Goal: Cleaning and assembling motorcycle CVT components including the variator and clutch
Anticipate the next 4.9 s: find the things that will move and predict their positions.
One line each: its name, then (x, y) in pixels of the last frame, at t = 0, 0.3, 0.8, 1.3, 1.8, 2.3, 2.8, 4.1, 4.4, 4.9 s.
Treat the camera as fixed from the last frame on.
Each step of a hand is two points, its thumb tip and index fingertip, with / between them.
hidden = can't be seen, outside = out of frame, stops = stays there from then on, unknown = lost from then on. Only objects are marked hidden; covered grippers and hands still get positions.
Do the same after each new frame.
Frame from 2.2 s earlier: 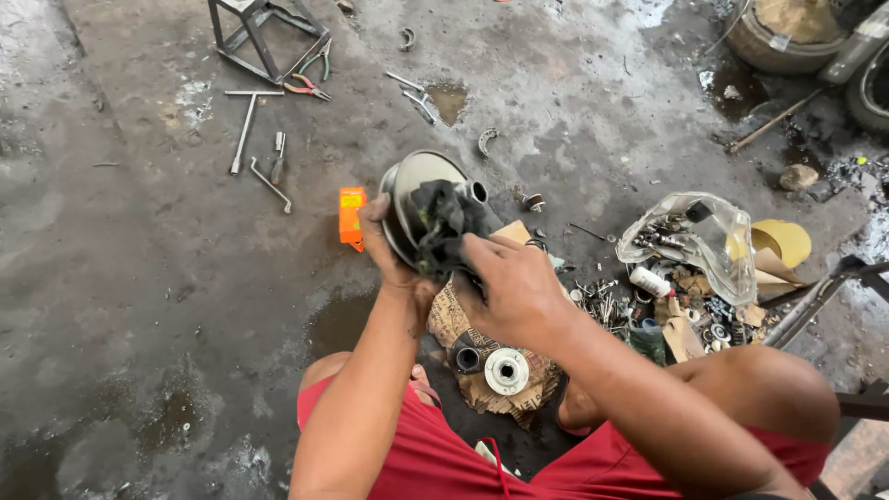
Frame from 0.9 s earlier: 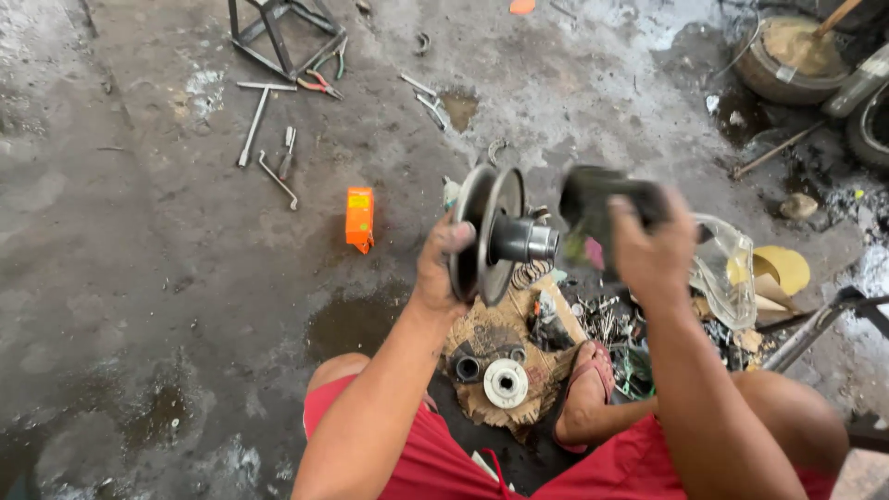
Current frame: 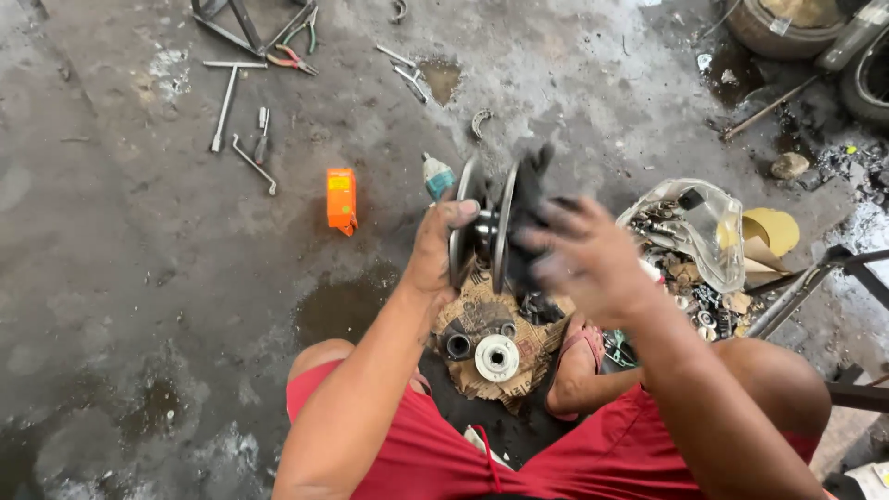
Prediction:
metal CVT pulley assembly: (486, 225) (496, 221) (468, 218) (408, 188) (319, 179) (228, 219) (222, 238) (467, 212) (487, 239) (482, 308)
dark cleaning rag: (529, 222) (545, 201) (509, 199) (582, 211) (568, 246) (560, 313) hidden (530, 215) (528, 268) hidden
left hand: (477, 208)/(495, 176) (500, 224)/(494, 181) (441, 185)/(458, 188) (333, 180)/(340, 185) (244, 182)/(251, 172) (188, 232)/(221, 193) (226, 210)/(236, 200) (447, 177)/(475, 177) (424, 167)/(447, 159) (422, 186)/(386, 165)
right hand: (535, 274)/(513, 246) (529, 203)/(552, 176) (511, 206)/(515, 221) (607, 205)/(611, 193) (570, 224)/(572, 217) (554, 278)/(571, 312) (501, 308)/(520, 299) (485, 236)/(491, 182) (488, 258)/(494, 229) (475, 311)/(495, 301)

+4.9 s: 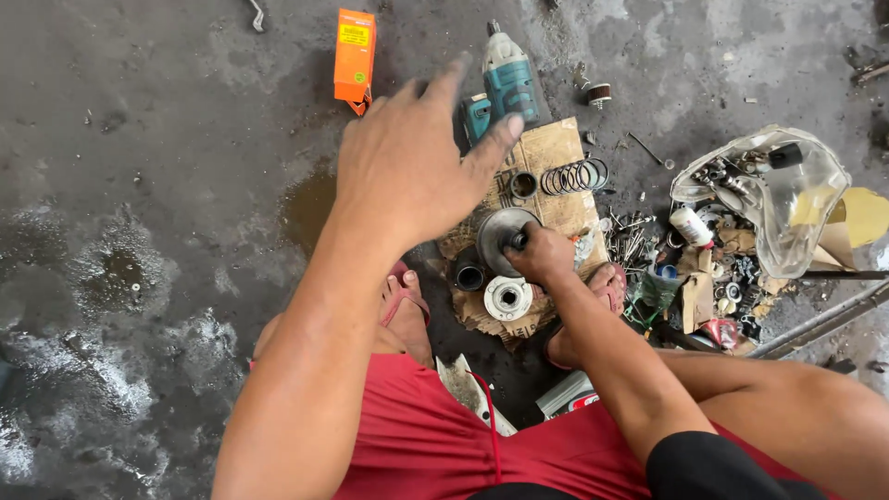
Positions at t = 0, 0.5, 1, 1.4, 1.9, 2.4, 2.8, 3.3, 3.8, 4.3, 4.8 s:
dark cleaning rag: hidden hidden hidden hidden (539, 210) outside (589, 287) (623, 294) (639, 290) (661, 270) (673, 204)
black metal spring seat cup: (524, 183) (524, 183) (524, 183) (525, 180) (515, 168) (580, 174) (610, 252) (634, 292) (665, 309) (674, 325) (690, 302)
left hand: (522, 118)/(457, 55) (527, 142)/(482, 69) (525, 152)/(479, 87) (530, 156)/(480, 89) (544, 154)/(506, 101) (569, 102)/(581, 162) (640, 250)/(622, 212) (667, 284)/(672, 239) (688, 323)/(709, 242) (711, 374)/(712, 272) (795, 379)/(688, 184)
right hand: (502, 249)/(527, 239) (498, 240)/(524, 231) (543, 181)/(545, 169) (526, 178)/(546, 165) (511, 175)/(527, 143) (681, 174)/(747, 108) (608, 250)/(582, 245) (631, 257)/(611, 245) (672, 212)/(632, 267) (670, 206)/(628, 258) (620, 250)/(678, 157)

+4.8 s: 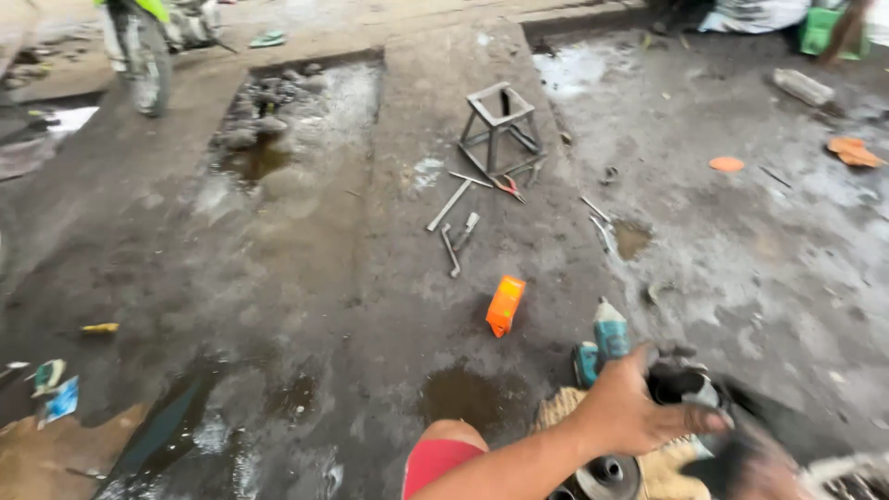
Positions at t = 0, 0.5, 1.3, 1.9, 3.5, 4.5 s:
dark cleaning rag: (743, 433) (676, 396) (748, 433) (800, 460) hidden hidden
black metal spring seat cup: (681, 390) (615, 336) (546, 278) (559, 284) hidden (618, 405)
black coil spring: hidden hidden (667, 412) (712, 421) (608, 462) (607, 458)
left hand: (710, 400)/(686, 348) (673, 393)/(685, 351) (575, 284)/(551, 242) (590, 294)/(586, 268) unknown
right hand: (701, 469)/(740, 394) (650, 426)/(662, 405) (664, 426)/(694, 391) (762, 463)/(760, 412) (615, 482)/(601, 433) (788, 481)/(780, 417)

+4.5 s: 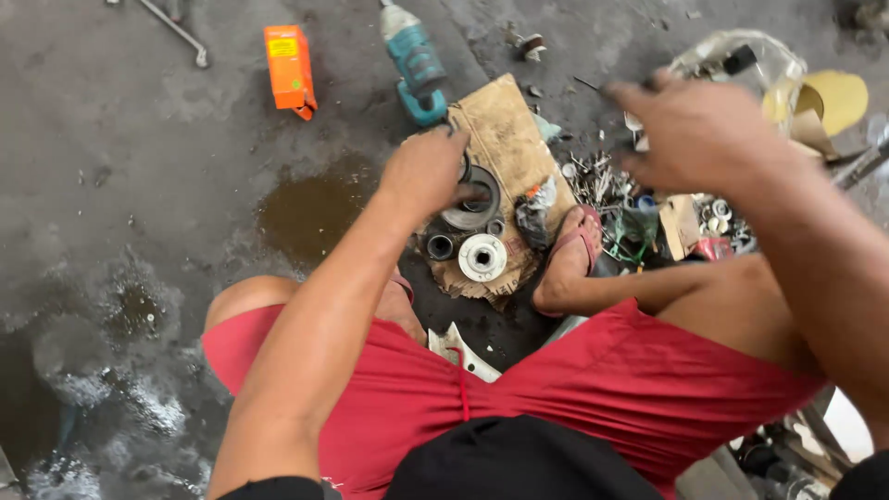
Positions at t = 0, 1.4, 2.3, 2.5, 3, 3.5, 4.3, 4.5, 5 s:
dark cleaning rag: hidden (863, 208) (813, 193) (828, 163) (686, 161) (584, 209) (741, 141) (778, 132) (623, 158)
black metal spring seat cup: (457, 150) hidden (482, 193) stops
round clutch assembly with silver and orange plates: (482, 257) (482, 257) (494, 261) (501, 259) (631, 220) (579, 262) (477, 211) (487, 220) (442, 212)
left hand: (489, 200)/(457, 149) (513, 162)/(495, 163) (491, 260)/(501, 242) (502, 268)/(511, 237) (630, 265)/(637, 137) (559, 313)/(559, 172) (397, 196)/(509, 165) (377, 192)/(514, 167) (396, 165)/(456, 183)
right hand: (615, 157)/(605, 85) (781, 203)/(785, 128) (813, 151)/(818, 135) (795, 147)/(821, 111) (692, 141)/(717, 116) (592, 227)/(617, 195) (749, 136)/(799, 119) (765, 159)/(829, 76) (657, 139)/(662, 90)

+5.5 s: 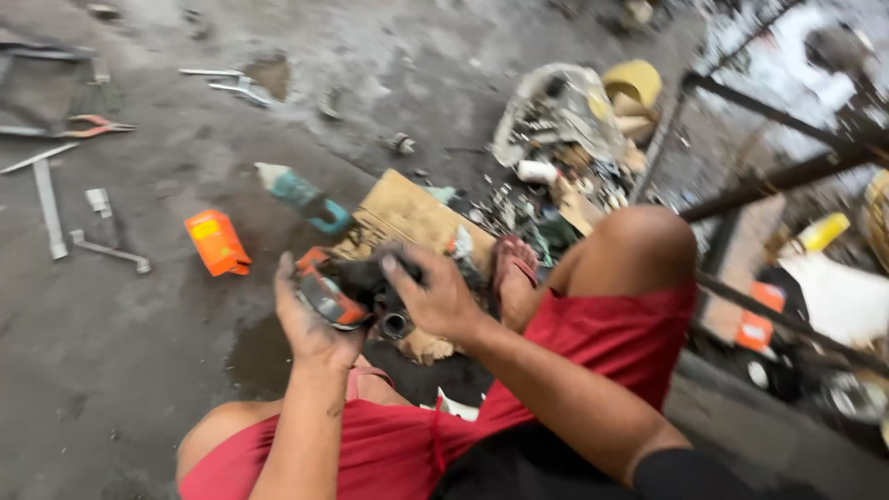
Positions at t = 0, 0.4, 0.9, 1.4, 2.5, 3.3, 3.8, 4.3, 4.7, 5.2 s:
dark cleaning rag: (382, 275) (419, 274) (367, 299) (397, 285) (329, 299) (358, 290) (346, 278) (346, 255) (356, 246) (357, 245)
round clutch assembly with silver and orange plates: (331, 289) (345, 288) (349, 292) (335, 298) (323, 281) (349, 285) (341, 269) (324, 268) (333, 262) (337, 260)
left hand: (290, 252)/(329, 254) (302, 253)/(333, 263) (334, 254)/(361, 253) (303, 271)/(322, 266) (311, 279)/(326, 254) (338, 268)/(361, 260) (315, 261)/(332, 238) (325, 284)/(304, 237) (330, 273)/(315, 240) (344, 265)/(330, 245)
right hand: (383, 259)/(376, 252) (414, 261)/(415, 245) (380, 301)/(387, 287) (409, 266)/(391, 233) (341, 317)/(328, 303) (370, 310)/(365, 300) (353, 286)/(351, 253) (346, 266)/(335, 243) (350, 244)/(344, 229) (348, 255)/(349, 237)

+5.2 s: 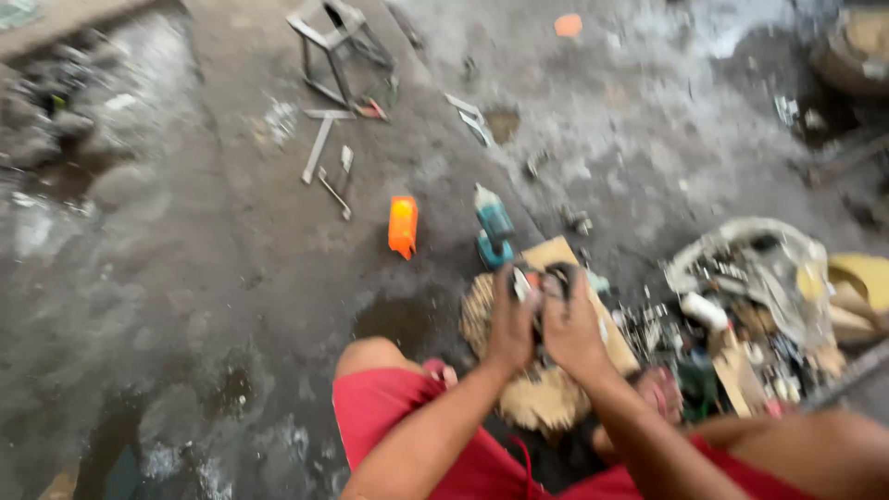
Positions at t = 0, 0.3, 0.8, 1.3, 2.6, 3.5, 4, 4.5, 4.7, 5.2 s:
dark cleaning rag: (556, 285) (550, 285) (553, 268) hidden hidden (550, 271) (525, 281) (518, 289) (513, 281) (500, 292)
round clutch assembly with silver and orange plates: (529, 287) (526, 290) (527, 285) (527, 279) (523, 294) (514, 292) (496, 271) (484, 276) (482, 293) (473, 281)
left hand: (532, 294)/(523, 273) (538, 297)/(522, 266) (522, 280)/(515, 250) (541, 292)/(514, 251) (522, 282)/(514, 263) (494, 272)/(505, 251) (492, 278)/(487, 250) (488, 270)/(492, 262) (480, 283)/(481, 259) (472, 266)/(477, 255)
right hand: (547, 289)/(549, 275) (553, 283)/(546, 262) (540, 270)/(543, 242) (554, 274)/(555, 239) (550, 279)/(539, 259) (578, 248)/(553, 247) (520, 272)/(515, 259) (508, 290)/(505, 268) (509, 285)/(502, 269) (498, 297)/(502, 266)

